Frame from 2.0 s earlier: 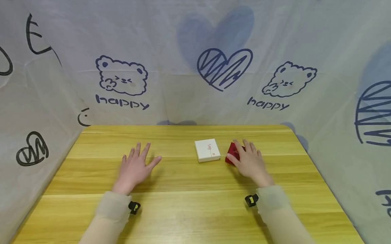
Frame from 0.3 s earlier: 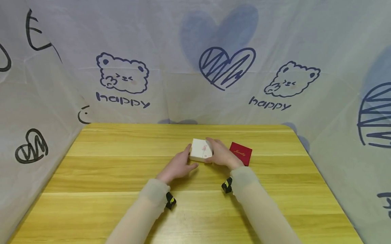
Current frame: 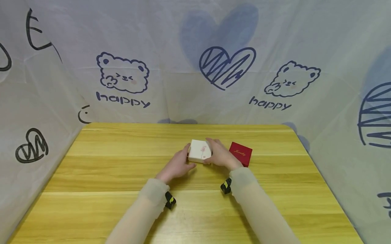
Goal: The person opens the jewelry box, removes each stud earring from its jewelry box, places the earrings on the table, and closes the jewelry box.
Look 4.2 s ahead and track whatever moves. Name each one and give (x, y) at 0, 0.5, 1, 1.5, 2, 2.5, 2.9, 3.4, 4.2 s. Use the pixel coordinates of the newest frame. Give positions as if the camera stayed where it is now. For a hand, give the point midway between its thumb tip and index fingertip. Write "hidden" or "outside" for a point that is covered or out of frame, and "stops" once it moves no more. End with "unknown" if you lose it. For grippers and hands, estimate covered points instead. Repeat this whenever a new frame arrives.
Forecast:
white jewelry box lid: (199, 150) (195, 155) (191, 169) (189, 179) stops
white jewelry box base with black insert: (198, 161) (195, 168) (191, 182) (189, 193) stops
left hand: (192, 152) (186, 155) (182, 167) (181, 177) (181, 179) (181, 177) (182, 178) stops
right hand: (203, 148) (199, 153) (195, 165) (193, 174) (193, 177) (193, 177) (193, 179) stops

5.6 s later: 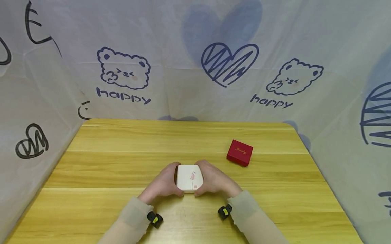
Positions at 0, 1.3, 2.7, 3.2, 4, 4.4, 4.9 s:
white jewelry box lid: (190, 178) (191, 176) (192, 175) (194, 174) (198, 161) (197, 150) (196, 146)
white jewelry box base with black insert: (189, 192) (190, 191) (191, 192) (191, 191) (192, 181) stops
right hand: (193, 177) (193, 177) (195, 174) (197, 173) (201, 162) (200, 151) (199, 148)

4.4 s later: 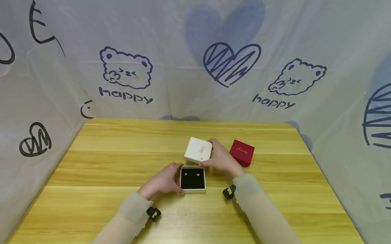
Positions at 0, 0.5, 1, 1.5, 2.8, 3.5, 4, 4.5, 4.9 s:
right hand: (202, 151) (200, 147) (200, 145) (201, 144) (198, 173) (198, 174) unknown

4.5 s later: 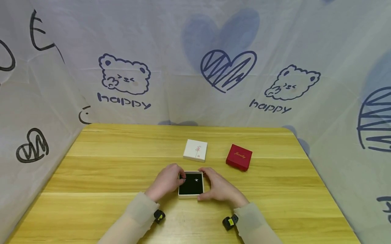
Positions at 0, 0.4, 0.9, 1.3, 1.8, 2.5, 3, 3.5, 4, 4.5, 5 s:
silver star stud earring: (185, 179) (184, 179) (184, 179) (178, 177) (160, 172) (144, 173) (138, 174) stops
left hand: (184, 177) (184, 178) (183, 178) (179, 174) (161, 169) (146, 170) (141, 170) (140, 168) (156, 163) (181, 167) (191, 172)

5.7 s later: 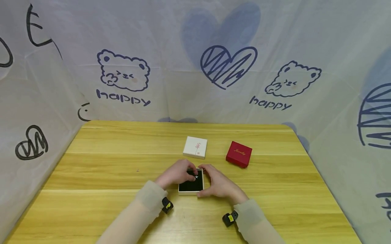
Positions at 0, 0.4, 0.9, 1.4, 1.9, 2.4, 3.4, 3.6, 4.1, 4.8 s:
silver star stud earring: (196, 177) (196, 177) (195, 177) (195, 178) (192, 178) (178, 169) (135, 166) (132, 167) (129, 169) (131, 172)
left hand: (195, 175) (195, 175) (194, 175) (193, 176) (190, 175) (178, 166) (137, 163) (134, 165) (132, 167) (133, 168)

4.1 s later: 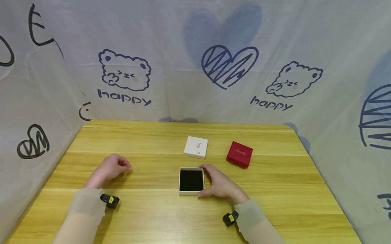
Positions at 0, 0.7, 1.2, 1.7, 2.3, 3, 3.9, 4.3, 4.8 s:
left hand: (133, 167) (133, 168) (133, 166) (140, 162) (160, 162) (178, 172) (181, 177) stops

